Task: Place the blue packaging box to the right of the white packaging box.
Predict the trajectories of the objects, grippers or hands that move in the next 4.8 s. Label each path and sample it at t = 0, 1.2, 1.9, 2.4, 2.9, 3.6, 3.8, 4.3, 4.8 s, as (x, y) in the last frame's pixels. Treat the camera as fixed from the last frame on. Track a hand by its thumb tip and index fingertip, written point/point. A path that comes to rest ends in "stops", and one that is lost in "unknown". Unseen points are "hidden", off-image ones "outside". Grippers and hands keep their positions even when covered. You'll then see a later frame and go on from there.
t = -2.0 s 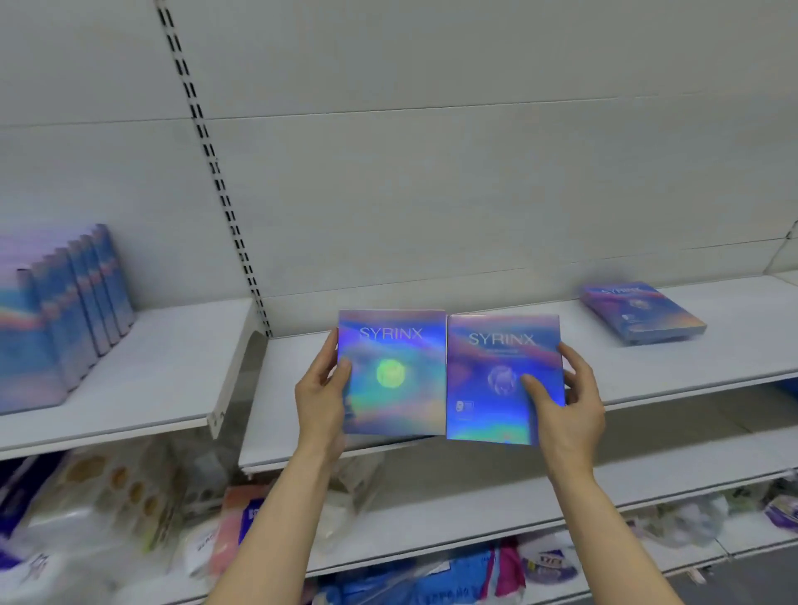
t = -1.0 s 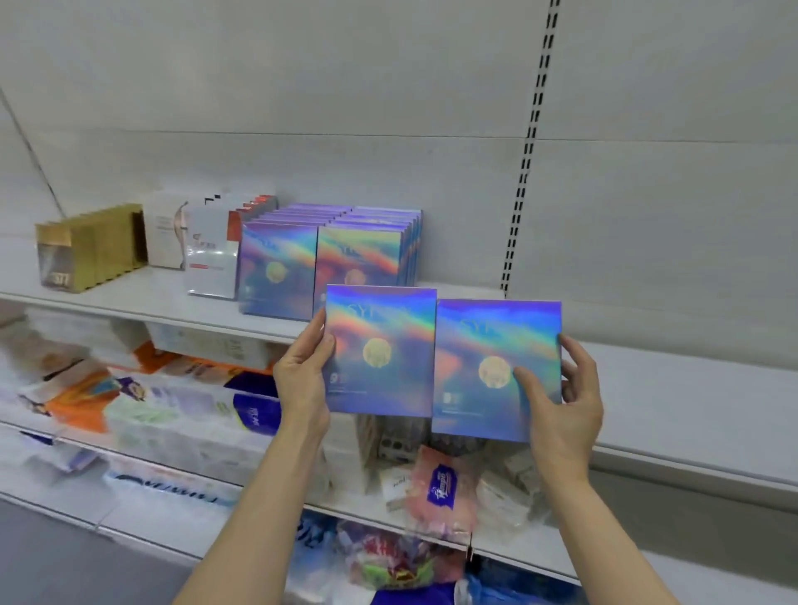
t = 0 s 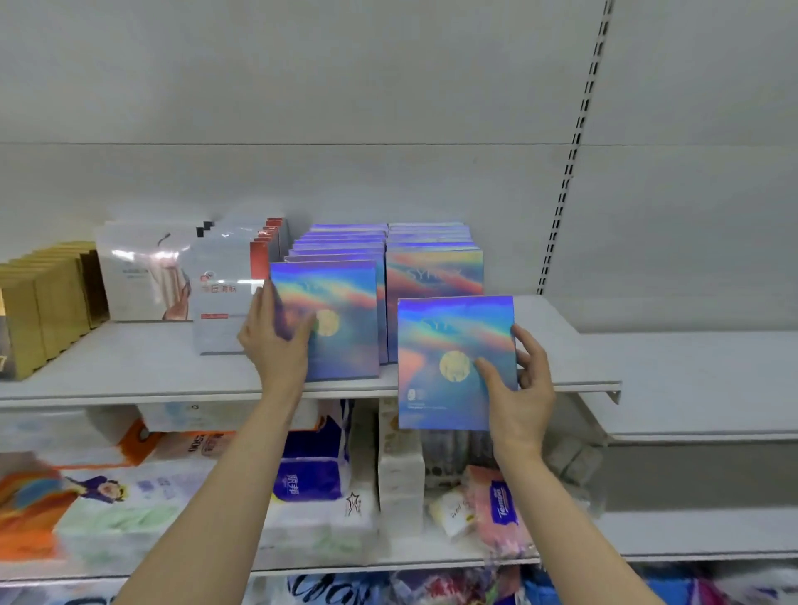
iridescent blue SYRINX box: (325, 321) (337, 306) stops
iridescent blue SYRINX box: (456, 362) (434, 312) (434, 301) stops
iridescent blue SYRINX box: outside outside outside outside outside outside outside outside (737, 351)
left hand: (313, 306)/(274, 280) (425, 360)/(414, 310) (717, 397)/(704, 378) outside outside outside (794, 312)/outside (778, 326)/(785, 324) (710, 347)/(693, 322)
right hand: (478, 359)/(512, 327) (464, 355)/(486, 319) outside outside outside outside outside outside outside

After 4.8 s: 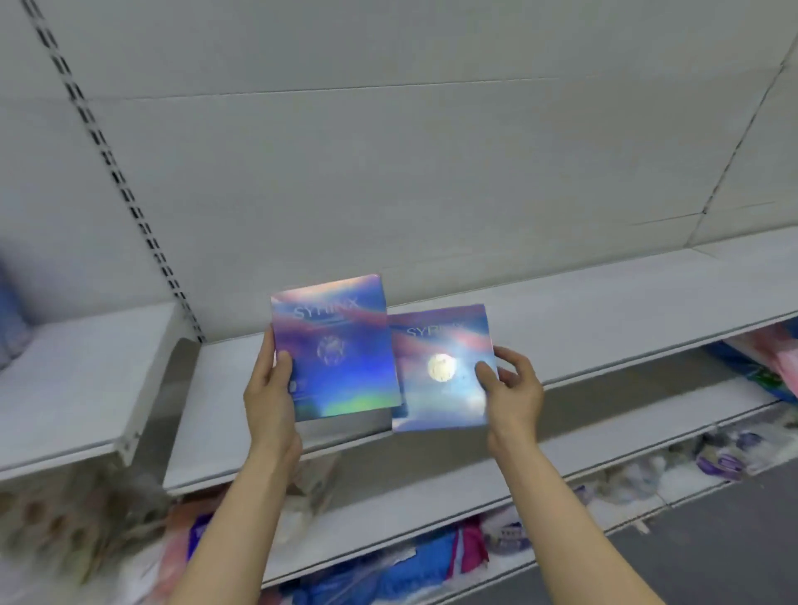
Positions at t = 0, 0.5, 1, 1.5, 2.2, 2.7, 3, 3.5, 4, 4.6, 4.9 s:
iridescent blue SYRINX box: (334, 348) (80, 432) outside outside outside outside outside outside outside outside outside
iridescent blue SYRINX box: (440, 368) (232, 421) outside outside outside outside outside outside outside outside outside
left hand: (287, 354)/(274, 325) (4, 431)/outside outside outside outside outside outside outside outside outside outside
right hand: (477, 368)/(488, 353) (281, 414)/(292, 396) (3, 466)/(13, 441) outside outside outside outside outside outside outside outside

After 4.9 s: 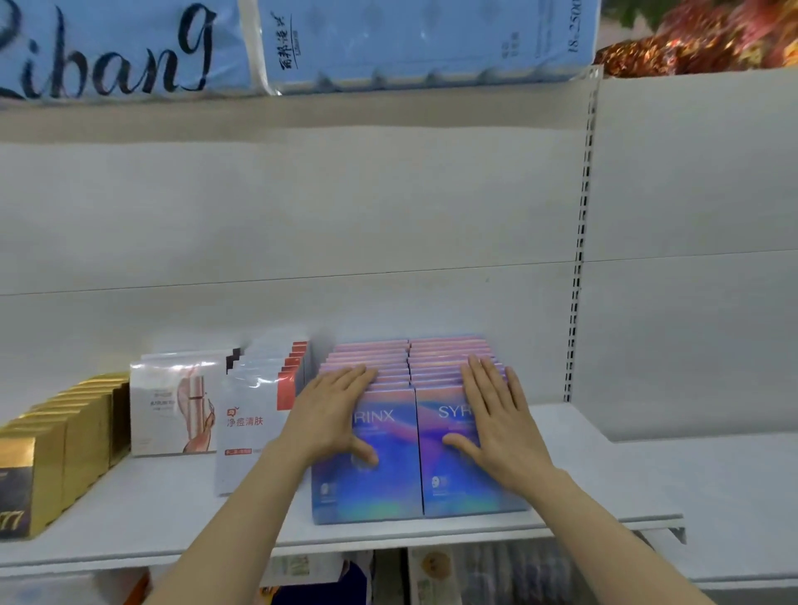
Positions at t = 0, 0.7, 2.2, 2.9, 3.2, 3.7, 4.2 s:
left hand: (383, 458)/(375, 362) (382, 517)/(367, 427) (265, 450)/(260, 394) (245, 462)/(228, 400) (199, 436)/(180, 384) (209, 419)/(204, 372) (99, 430)/(58, 362)
right hand: (445, 430)/(469, 368) (407, 485)/(412, 428) (271, 472)/(277, 395) (265, 460)/(265, 395) (249, 452)/(244, 394) (244, 439)/(251, 390) (187, 448)/(184, 397)

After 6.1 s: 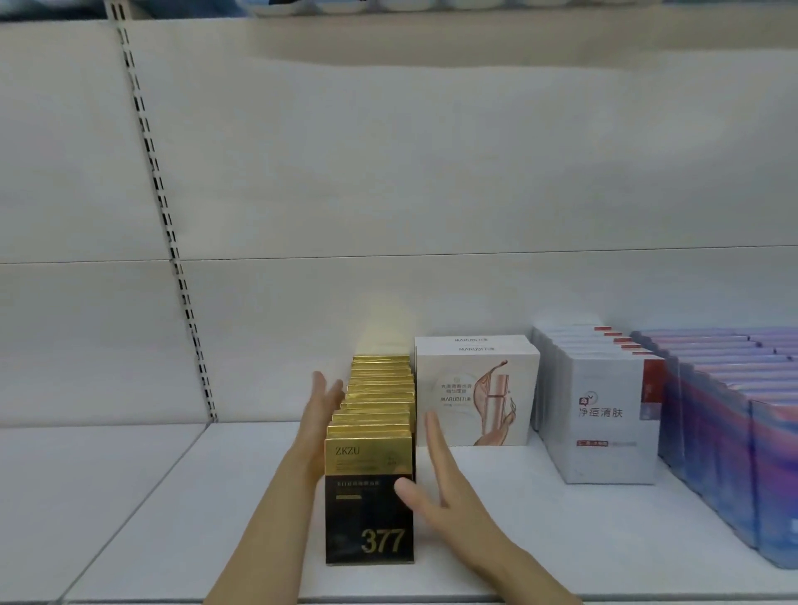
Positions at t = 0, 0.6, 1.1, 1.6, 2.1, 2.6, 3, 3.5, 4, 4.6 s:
left hand: (314, 366)/(346, 377) (413, 521)/(387, 394) (468, 360)/(462, 319) (456, 362)/(459, 332) (459, 358)/(460, 345) (463, 372)/(472, 321) (585, 361)/(556, 296) (636, 384)/(606, 337) (615, 385)/(588, 336) (647, 377)/(614, 308)
right hand: (394, 477)/(425, 403) (481, 448)/(481, 367) (476, 443)/(478, 369) (485, 444)/(493, 372) (481, 454)/(491, 373) (475, 442)/(494, 371) (584, 450)/(601, 390) (582, 448)/(613, 384) (554, 454)/(593, 380) (606, 451)/(641, 384)

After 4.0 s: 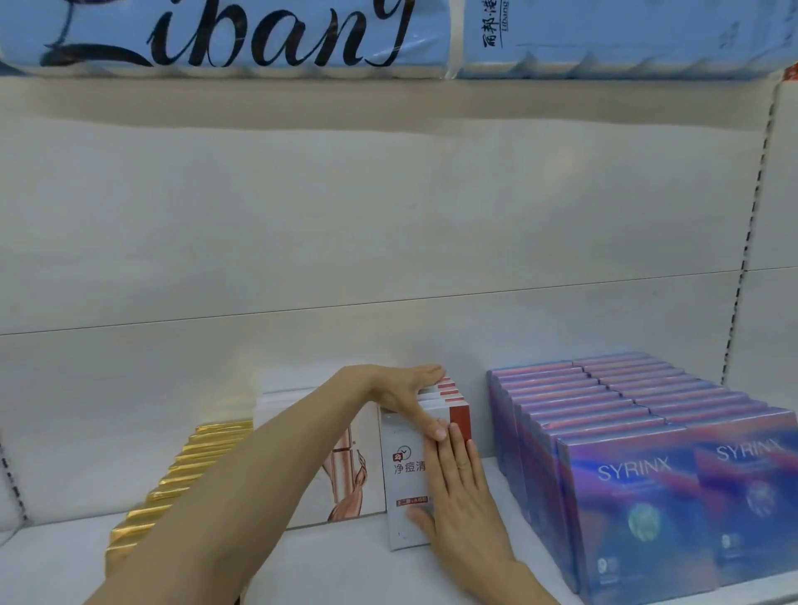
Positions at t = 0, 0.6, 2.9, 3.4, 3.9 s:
left hand: (449, 434)/(440, 380) (472, 424)/(454, 353) (691, 503)/(652, 429) (671, 506)/(633, 430) (642, 553)/(608, 458)
right hand: (406, 512)/(436, 429) (446, 505)/(469, 431) unknown

